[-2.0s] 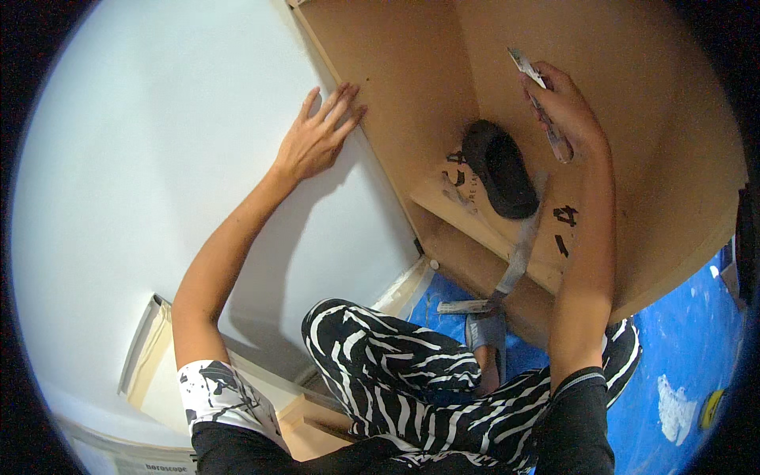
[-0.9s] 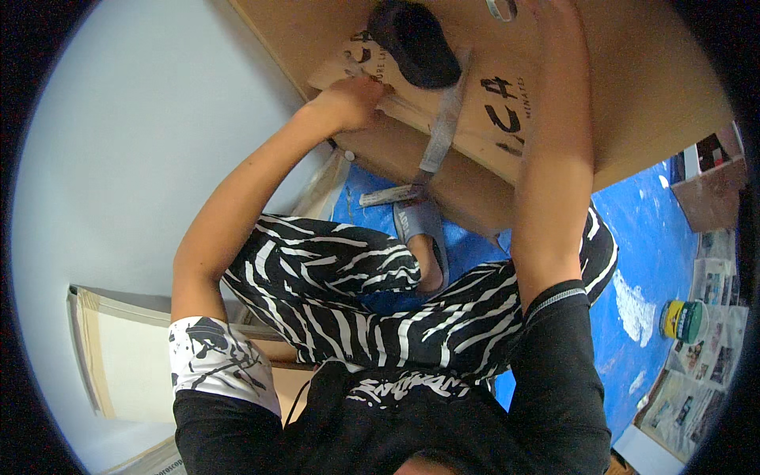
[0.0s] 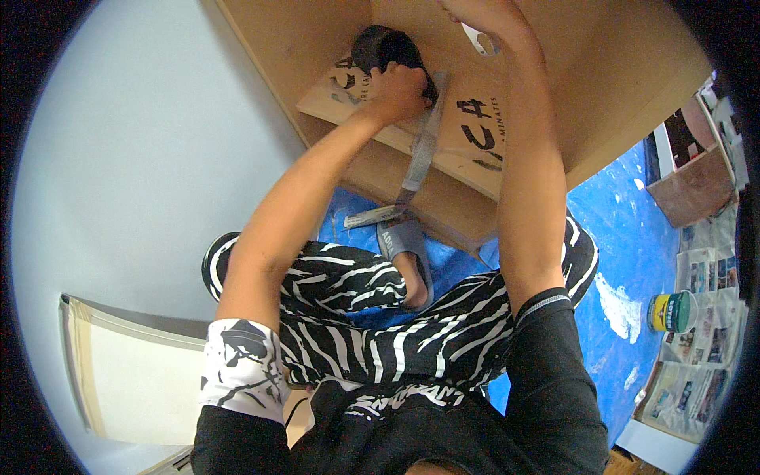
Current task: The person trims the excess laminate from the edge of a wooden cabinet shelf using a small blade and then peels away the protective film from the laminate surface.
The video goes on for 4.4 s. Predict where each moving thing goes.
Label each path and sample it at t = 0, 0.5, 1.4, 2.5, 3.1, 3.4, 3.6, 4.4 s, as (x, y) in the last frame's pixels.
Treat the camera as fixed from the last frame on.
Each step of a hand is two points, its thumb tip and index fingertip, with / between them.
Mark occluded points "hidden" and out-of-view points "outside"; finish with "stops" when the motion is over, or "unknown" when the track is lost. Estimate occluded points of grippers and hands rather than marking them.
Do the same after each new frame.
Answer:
black clog shoe: (389, 57) (263, 121) hidden (312, 231) stops
small utility knife: (477, 38) (458, 59) (367, 65) hidden hidden hidden hidden hidden
metal try square: (419, 166) (419, 166) (419, 166) (332, 206) (395, 227) (382, 243) stops
clear protective film with black lettering: (445, 119) (445, 119) (445, 119) (445, 119) (445, 119) (445, 119) (406, 123) (411, 122)
left hand: (425, 102)/(414, 83) (222, 114)/(226, 106) (338, 199)/(335, 178) (263, 176)/(261, 159) (383, 132)/(390, 122) (377, 132)/(384, 117) (361, 130)/(362, 122) (374, 112)/(372, 107)
right hand: outside outside (365, 75)/(367, 61) (347, 224)/(346, 215) (366, 236)/(368, 233) (368, 201)/(369, 190) (425, 154)/(430, 141) (441, 136)/(444, 131)

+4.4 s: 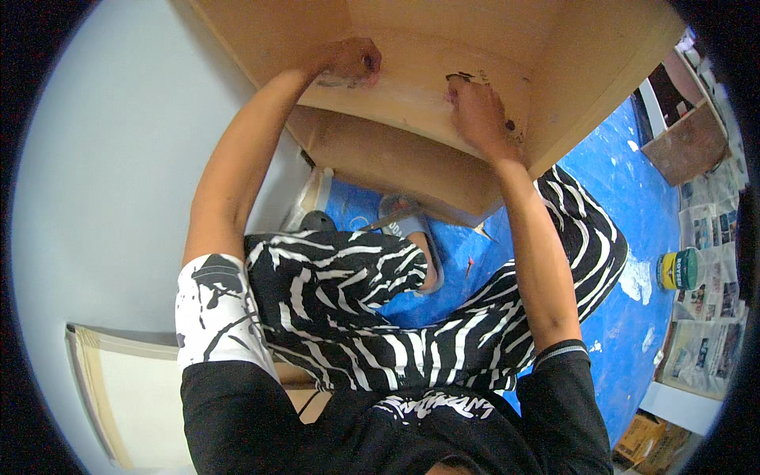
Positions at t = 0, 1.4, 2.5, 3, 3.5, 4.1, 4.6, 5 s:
clear protective film with black lettering: (413, 90) (456, 77) (454, 78) (470, 78) (493, 90) (481, 116) (527, 154) (573, 194)
left hand: (375, 80)/(371, 75) (336, 71)/(344, 78) (328, 77)/(332, 82) (332, 73)/(336, 81) (325, 71)/(324, 81) (322, 80)/(328, 92) (312, 77)/(319, 89) (318, 78)/(326, 87)
right hand: (455, 99)/(458, 94) (353, 22)/(363, 23) (359, 33)/(369, 24) (399, 32)/(404, 36) (453, 38)/(455, 50) (523, 93)/(519, 95) (607, 148)/(592, 159) (660, 222)/(644, 230)

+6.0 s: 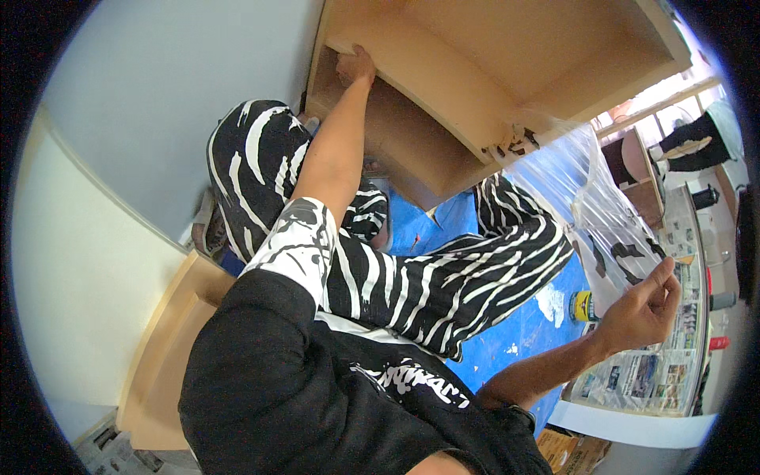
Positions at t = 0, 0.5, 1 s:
clear protective film with black lettering: (588, 208) (522, 213) (523, 186)
left hand: (358, 44)/(349, 53) (338, 64)/(328, 66) (448, 78)/(448, 56)
right hand: (671, 263)/(660, 267) (602, 150)/(609, 156) (566, 150)/(565, 145)

